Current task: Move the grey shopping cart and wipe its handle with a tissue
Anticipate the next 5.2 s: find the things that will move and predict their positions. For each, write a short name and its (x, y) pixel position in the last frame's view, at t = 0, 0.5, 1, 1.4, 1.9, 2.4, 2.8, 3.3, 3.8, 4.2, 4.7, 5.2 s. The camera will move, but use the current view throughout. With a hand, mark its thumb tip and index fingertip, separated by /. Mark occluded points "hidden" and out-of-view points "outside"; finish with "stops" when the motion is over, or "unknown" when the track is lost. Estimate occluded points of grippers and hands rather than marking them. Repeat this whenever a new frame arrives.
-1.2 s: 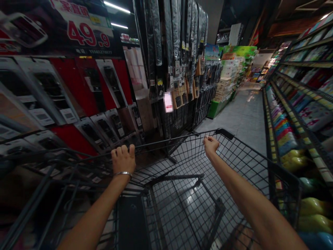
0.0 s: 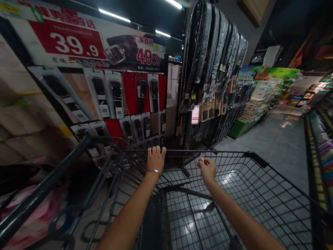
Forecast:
crumpled white tissue: (201, 160) (184, 161) (186, 164) (187, 169) (194, 168) (189, 158) (179, 160) (178, 159) (182, 166) (182, 171) (175, 166) (171, 158)
left hand: (161, 154)/(164, 149) (161, 153)/(164, 149) (162, 153)/(165, 149) (162, 154)/(165, 149) (162, 154)/(165, 149) (161, 154)/(164, 149) (161, 154)/(164, 149) (161, 154)/(164, 149) (161, 154)/(164, 148) (161, 154)/(164, 148) (161, 154)/(164, 148) (157, 161)/(164, 149)
right hand: (198, 160)/(199, 160) (184, 161)/(183, 161) (186, 167)/(185, 165) (187, 170)/(185, 169) (191, 167)/(191, 169) (188, 156)/(192, 159) (180, 161)/(180, 161) (177, 163)/(174, 162) (182, 171)/(180, 172) (182, 174)/(181, 175) (176, 171)/(172, 171) (172, 162)/(169, 160)

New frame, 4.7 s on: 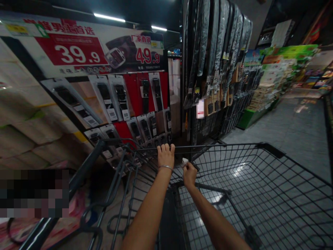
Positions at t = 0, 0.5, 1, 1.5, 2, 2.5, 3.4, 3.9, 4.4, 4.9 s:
grey wire shopping cart: (198, 193) (197, 193) (194, 195) (193, 196) (192, 196) (193, 196) (190, 198) (189, 200) (189, 196) (189, 197)
crumpled white tissue: (185, 162) (180, 154) (178, 158) (173, 159) (176, 158) (180, 165) (170, 159) (168, 156) (167, 159) (169, 165)
left hand: (170, 152)/(172, 146) (167, 158)/(172, 146) (143, 151)/(144, 149) (142, 151)/(141, 153) (145, 152)/(143, 153) (145, 151)/(144, 151) (144, 154)/(144, 152) (146, 154)/(144, 152) (147, 152)/(143, 152) (147, 151)/(143, 151)
right hand: (186, 167)/(182, 166) (181, 158)/(178, 157) (178, 160)/(177, 161) (174, 161)/(171, 161) (175, 161)/(174, 160) (181, 168)/(180, 168) (171, 164)/(168, 161) (166, 165)/(162, 163) (166, 165)/(162, 162) (169, 169)/(165, 170)

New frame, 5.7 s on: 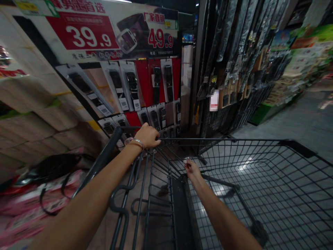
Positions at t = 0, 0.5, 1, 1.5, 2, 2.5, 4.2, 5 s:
grey wire shopping cart: (203, 187) (203, 188) (202, 189) (202, 188) (203, 188) (209, 190) (219, 188) (218, 190)
crumpled white tissue: (186, 162) (179, 153) (172, 156) (182, 169) (179, 164) (185, 155) (199, 162) (207, 162)
left hand: (160, 140)/(157, 141) (161, 141)/(156, 141) (162, 141)/(157, 141) (162, 141)/(158, 140) (162, 140)/(158, 139) (162, 142)/(159, 141) (183, 148)/(187, 136) (184, 146)/(189, 137)
right hand: (185, 160)/(188, 161) (179, 152)/(182, 154) (169, 158)/(167, 159) (180, 170)/(180, 170) (177, 163)/(182, 162) (186, 156)/(188, 153) (198, 161)/(202, 161) (207, 159)/(209, 159)

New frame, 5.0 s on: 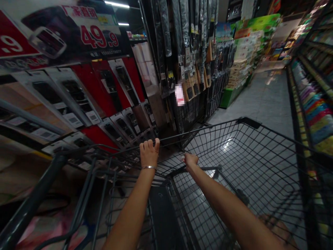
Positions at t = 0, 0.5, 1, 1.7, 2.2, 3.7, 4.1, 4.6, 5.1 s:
grey wire shopping cart: (194, 184) (189, 177) (189, 180) (192, 189) (189, 187) (190, 182) (190, 188) (188, 196) (188, 205)
crumpled white tissue: (184, 158) (188, 165) (191, 163) (182, 147) hidden (197, 154) (196, 150) (208, 169) (252, 239)
left hand: (154, 151)/(158, 140) (154, 151)/(157, 140) (154, 149)/(157, 140) (151, 150)/(154, 141) (149, 153)/(152, 143) (149, 155)/(151, 142) (148, 151)/(152, 143) (149, 157)/(152, 142) (146, 145)/(127, 122)
right hand: (183, 155)/(185, 155) (188, 160)/(192, 162) (190, 157)/(194, 158) (184, 144)/(187, 144) unknown

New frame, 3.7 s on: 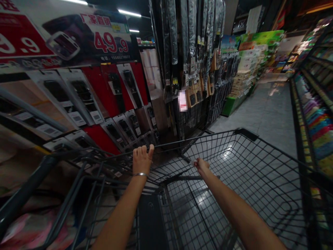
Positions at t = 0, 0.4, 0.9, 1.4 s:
grey wire shopping cart: (187, 191) (187, 197) (184, 206) (184, 216)
crumpled white tissue: (196, 161) (196, 157) (207, 178) outside
left hand: (148, 158)/(151, 146) (147, 154)/(152, 146) (148, 161)/(152, 145) (146, 149)/(129, 125)
right hand: (195, 159)/(200, 159) (194, 152)/(198, 153) unknown

